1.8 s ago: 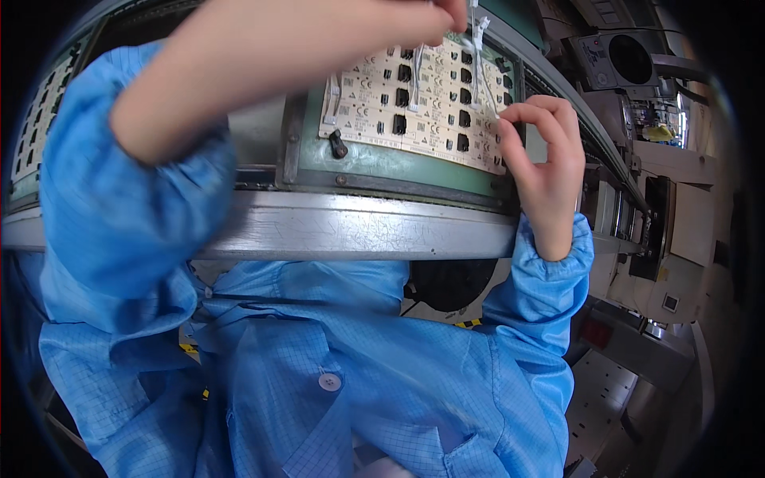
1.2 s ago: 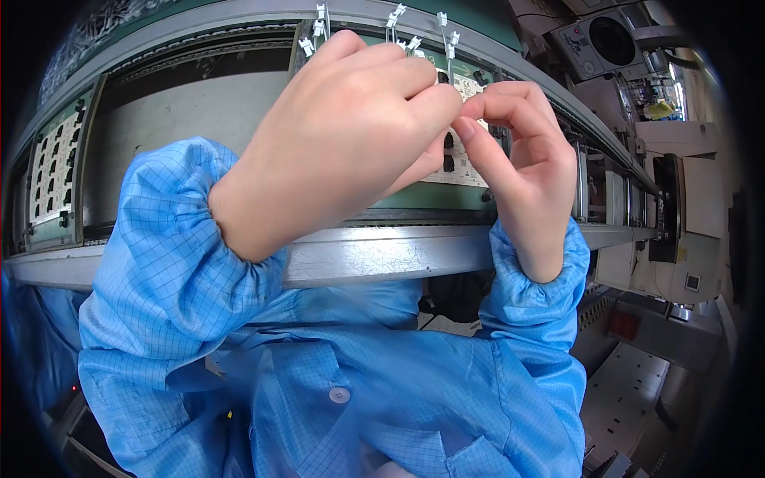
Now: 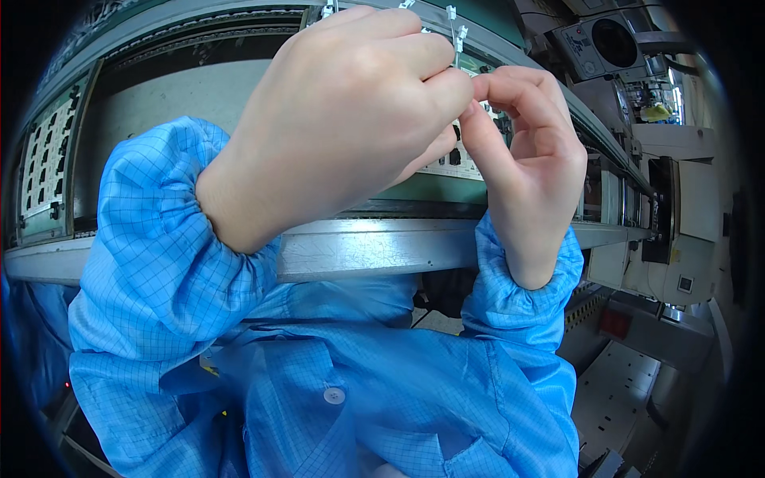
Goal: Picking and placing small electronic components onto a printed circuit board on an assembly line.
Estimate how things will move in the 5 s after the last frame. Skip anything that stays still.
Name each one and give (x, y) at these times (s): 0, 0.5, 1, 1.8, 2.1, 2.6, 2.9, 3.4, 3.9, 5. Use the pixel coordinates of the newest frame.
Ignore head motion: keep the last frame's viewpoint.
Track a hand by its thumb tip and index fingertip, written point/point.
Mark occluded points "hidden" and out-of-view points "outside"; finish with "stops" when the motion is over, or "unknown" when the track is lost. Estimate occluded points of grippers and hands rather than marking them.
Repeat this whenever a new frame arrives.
grey wire with white connectors: hidden (464, 96) (463, 98) (470, 101) (473, 105) (467, 98) (470, 100) (474, 100) (480, 110) (480, 110)
left hand: (426, 108)/(443, 97) (413, 104)/(425, 83) (423, 62)/(456, 41) (407, 40)/(412, 40) (409, 45)/(412, 45) (413, 42)/(417, 40) (417, 52)/(424, 49) (421, 41)/(426, 41) (441, 134)/(465, 124) (425, 145)/(433, 141)
right hand: (465, 111)/(468, 90) (473, 108)/(478, 90) (491, 147)/(492, 134) (475, 143)/(475, 130) (485, 140)/(486, 128) (481, 143)/(481, 130) (482, 143)/(483, 131) (503, 165)/(484, 146) (478, 17)/(472, 3) outside

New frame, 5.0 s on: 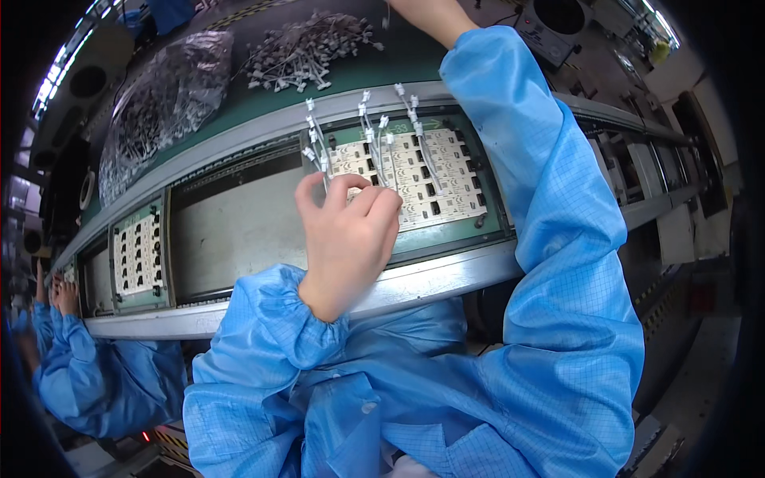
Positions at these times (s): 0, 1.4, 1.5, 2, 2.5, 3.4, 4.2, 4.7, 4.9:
grey wire with white connectors: (387, 14) (479, 153) (479, 160) (472, 170) (457, 187) (430, 189) (443, 190) stops
grey wire with white connectors: (406, 106) (406, 106) (406, 106) hidden hidden hidden (423, 103) (432, 105) (434, 106)
left hand: (391, 212)/(392, 208) (372, 231)/(379, 227) (373, 229)/(379, 224) (379, 228)/(382, 221) (386, 221)/(388, 216) (381, 228)/(391, 214) (383, 105)/(368, 91) (423, 117)/(411, 103) (426, 124)/(415, 108)
right hand: outside (477, 165)/(473, 145) (479, 178)/(478, 163) (473, 186)/(476, 175) (473, 187)/(474, 178) (472, 210)/(463, 203) (434, 92)/(417, 89) (441, 104)/(431, 98) (440, 105)/(437, 97)

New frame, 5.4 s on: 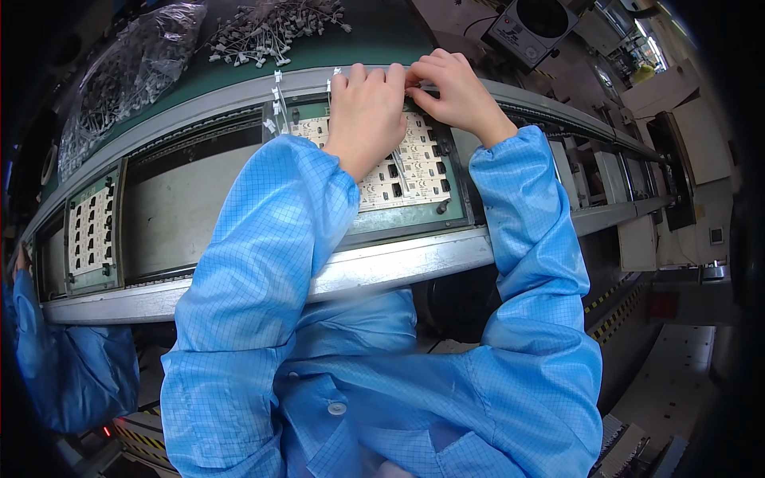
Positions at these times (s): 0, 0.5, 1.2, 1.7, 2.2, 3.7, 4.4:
left hand: (391, 111)/(393, 84) (389, 108)/(395, 86) (369, 70)/(347, 50) (330, 81)/(326, 78) (336, 87)/(344, 81) (349, 105)/(348, 101) (362, 106)/(357, 91)
right hand: (412, 92)/(412, 85) (413, 86)/(418, 86) (420, 93)/(424, 91) (424, 95)/(427, 96) (419, 93)/(421, 92) stops

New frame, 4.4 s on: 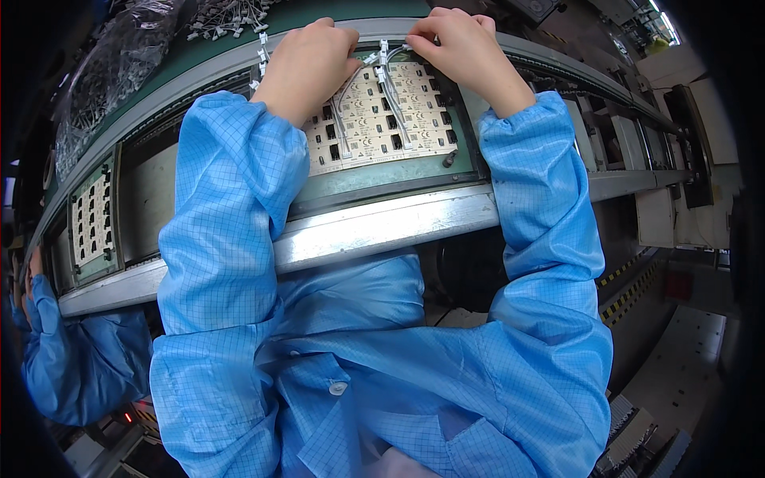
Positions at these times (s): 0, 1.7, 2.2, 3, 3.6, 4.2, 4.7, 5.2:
left hand: (351, 63)/(345, 49) (281, 58)/(298, 49) (298, 81)/(309, 78) (300, 63)/(325, 56) (311, 57)/(325, 50) (312, 57)/(325, 53) (245, 39)/(268, 22) (112, 291)/(110, 274)
right hand: (414, 41)/(416, 44) (417, 28)/(417, 24) (422, 39)/(425, 38) (424, 38)/(427, 39) (425, 36)/(427, 39) (426, 35)/(427, 38) (421, 29)/(419, 25) (251, 149)/(239, 120)

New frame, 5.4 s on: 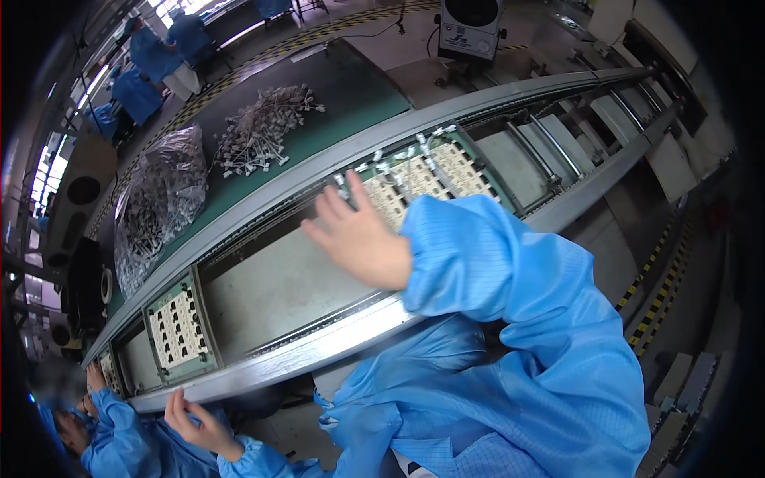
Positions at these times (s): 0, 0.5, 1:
circuit board panel on green carrier: (418, 185) (549, 136) (591, 113)
left hand: (183, 403)/(176, 390) (190, 374)/(188, 367) (314, 342)/(310, 333)
right hand: (339, 241)/(309, 218) (523, 152)/(506, 110) (587, 125)/(590, 108)

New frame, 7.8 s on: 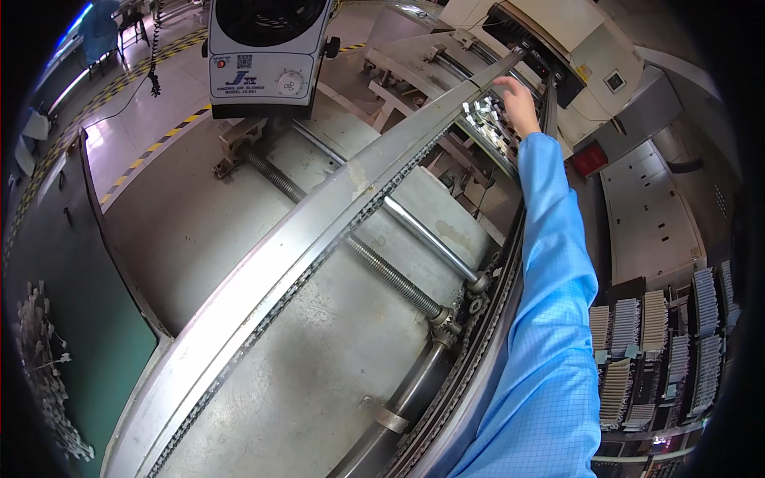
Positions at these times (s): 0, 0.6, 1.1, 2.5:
right hand: (506, 97)/(496, 85) (472, 109)/(474, 107) (478, 95)/(469, 88) (472, 105)/(472, 101)

